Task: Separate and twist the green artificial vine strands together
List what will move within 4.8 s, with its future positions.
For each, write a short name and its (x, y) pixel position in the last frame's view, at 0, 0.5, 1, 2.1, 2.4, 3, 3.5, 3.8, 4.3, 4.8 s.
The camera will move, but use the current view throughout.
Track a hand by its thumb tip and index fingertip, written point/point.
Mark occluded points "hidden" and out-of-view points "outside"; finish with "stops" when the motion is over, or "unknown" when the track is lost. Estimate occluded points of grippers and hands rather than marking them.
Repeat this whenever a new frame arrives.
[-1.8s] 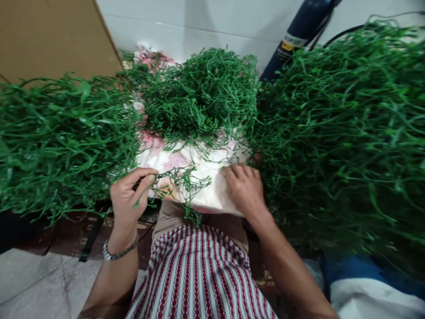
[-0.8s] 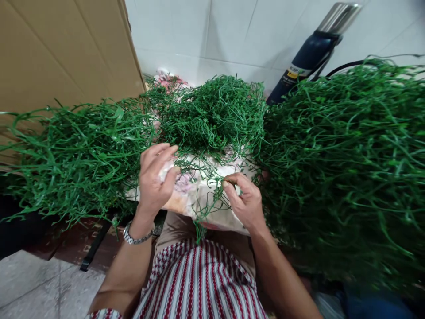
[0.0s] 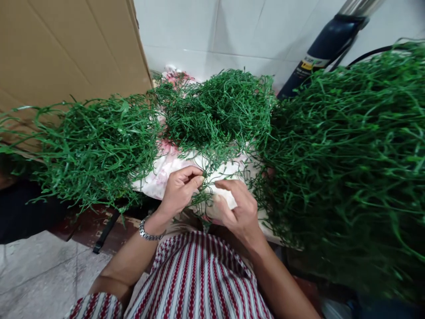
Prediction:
left hand: (203, 178)/(203, 179) (207, 186)/(206, 187) (211, 183)/(203, 189) (208, 186)/(200, 194) (207, 186)/(202, 194) (208, 185)/(203, 194) (208, 185)/(203, 194) (208, 182)/(200, 191) (209, 185)/(203, 193) (211, 185)/(203, 192)
right hand: (214, 195)/(212, 185) (214, 191)/(216, 192) (203, 205)/(207, 182) (208, 197)/(208, 196) (207, 194)/(209, 199) (209, 200)/(211, 207) (209, 203)/(212, 213) (215, 198)/(218, 204) (209, 203)/(216, 216) (214, 204)/(221, 217)

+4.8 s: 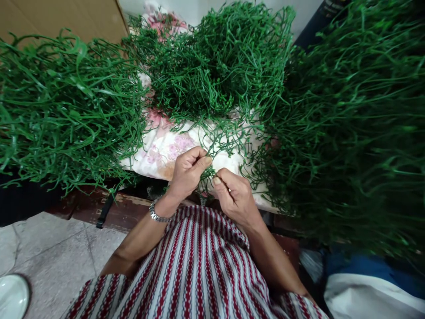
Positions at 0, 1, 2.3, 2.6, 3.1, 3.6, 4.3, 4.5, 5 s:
green artificial vine sprig: (211, 165) (218, 167) (211, 180) (204, 167) (204, 164) (204, 164) (206, 163) (211, 163) (214, 169)
small bunch of green vine tips: hidden hidden (230, 194) (230, 180) (220, 182) (218, 181) (250, 188) (249, 176) (236, 183)
left hand: (212, 158)/(203, 167) (213, 180)/(209, 182) (213, 192)/(203, 195) (214, 180)/(209, 180) (218, 174)/(214, 180) (215, 167)/(218, 172) (209, 170)/(203, 183) (213, 179)/(205, 192) (217, 183)/(206, 198)
right hand: (215, 179)/(223, 193) (222, 179)/(222, 189) (231, 195)/(229, 206) (225, 181)/(216, 177) (211, 182)/(211, 171) (213, 182)/(214, 186) (240, 190)/(228, 194) (240, 176)/(233, 172) (223, 176)/(223, 170)

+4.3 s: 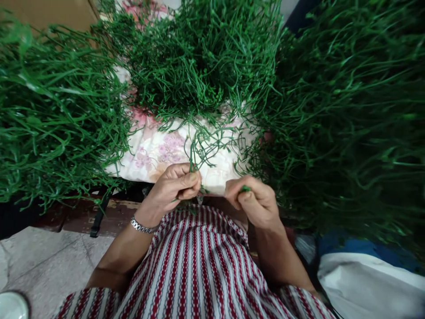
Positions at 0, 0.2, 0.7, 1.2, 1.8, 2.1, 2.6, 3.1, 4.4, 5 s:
green artificial vine sprig: (196, 166) (202, 165) (206, 170) (210, 172) (207, 176) (207, 177) (206, 176) (205, 174) (206, 173) (199, 185)
small bunch of green vine tips: (245, 189) (243, 175) (229, 184) (223, 188) (221, 194) (222, 196) (216, 191) (219, 186) hidden (221, 187)
left hand: (200, 174)/(194, 187) (205, 183)/(198, 196) (210, 186)/(199, 203) (209, 180)/(201, 192) (207, 184)/(202, 186) (205, 182)/(201, 182) (208, 181)/(202, 183) (206, 176)/(204, 176) (198, 181)/(190, 192) (202, 188)/(200, 189)
right hand: (235, 193)/(223, 196) (234, 177)/(226, 172) (216, 177)/(216, 171) (218, 183)/(213, 179) (206, 191)/(205, 178) (207, 188)/(206, 175) (207, 187)/(206, 180) (208, 181)/(213, 188) (211, 184)/(212, 186) (209, 192)/(214, 201)

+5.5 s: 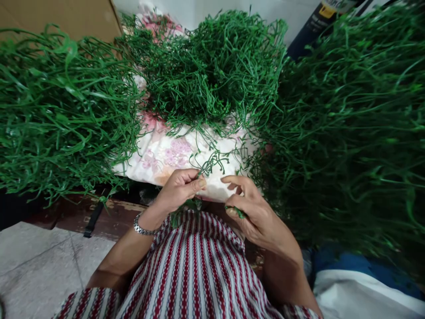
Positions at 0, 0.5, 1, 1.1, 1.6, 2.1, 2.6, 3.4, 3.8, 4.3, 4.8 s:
green artificial vine sprig: (201, 179) (211, 181) (213, 186) (216, 185) (220, 184) (222, 189) (206, 219) (208, 189) (206, 192) (206, 189) (209, 189)
small bunch of green vine tips: (238, 213) (265, 174) (246, 182) (241, 183) (236, 181) (231, 191) (235, 219) (227, 181) (222, 188) (229, 190) (235, 189)
left hand: (210, 180)/(204, 189) (211, 190)/(203, 200) (196, 176)/(198, 169) (212, 179)/(214, 172) (218, 181)/(223, 184) (217, 186)/(222, 192) (219, 210)/(211, 220) (214, 174)/(218, 174) (212, 175)/(218, 175) (209, 184)/(207, 180) (206, 186)/(208, 187)
right hand: (228, 207)/(227, 212) (249, 171)/(243, 162) (231, 179)/(228, 178) (228, 180)/(226, 179) (218, 190)/(219, 175) (228, 187)/(225, 187) (229, 214)/(229, 226) (208, 185)/(211, 171) (208, 187)/(207, 188) (213, 185)/(210, 181) (218, 189)/(216, 189)

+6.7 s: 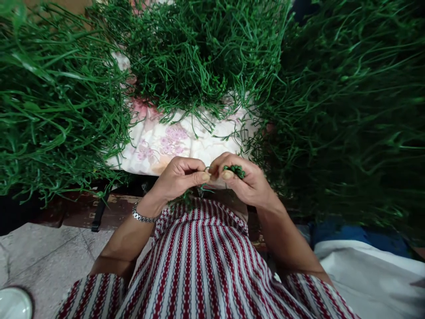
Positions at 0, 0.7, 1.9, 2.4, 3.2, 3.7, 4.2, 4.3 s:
green artificial vine sprig: (196, 191) (201, 181) (186, 188) (205, 191) (201, 187) (207, 182) (191, 182) (196, 181)
small bunch of green vine tips: (235, 171) (221, 172) (298, 169) hidden hidden hidden hidden hidden
left hand: (212, 174)/(201, 183) (210, 158)/(203, 168) (184, 132)/(180, 148) (198, 142)/(197, 154) (204, 125)/(214, 129) (209, 181)/(205, 185) (194, 162)/(189, 170) (195, 165)/(191, 171)
right hand: (221, 175)/(218, 178) (206, 172)/(204, 168) (277, 166)/(266, 164) unknown

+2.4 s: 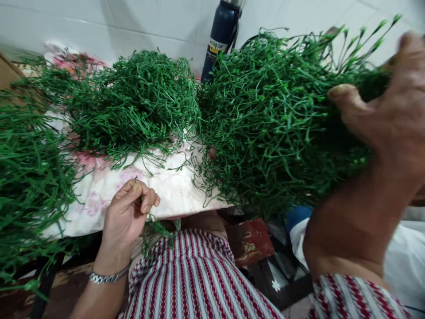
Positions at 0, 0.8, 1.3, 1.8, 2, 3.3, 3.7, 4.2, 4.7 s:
green artificial vine sprig: (156, 229) (155, 224) (158, 218) (144, 223) (148, 220) (150, 216) (149, 243) (144, 232) (151, 222)
left hand: (142, 184)/(144, 195) (135, 174)/(149, 172) (160, 216)/(158, 221) (142, 202)/(141, 210) (143, 205)/(143, 211) (154, 219)/(153, 229) (153, 239)/(152, 245) (145, 230)/(150, 227) (151, 223)/(149, 225)

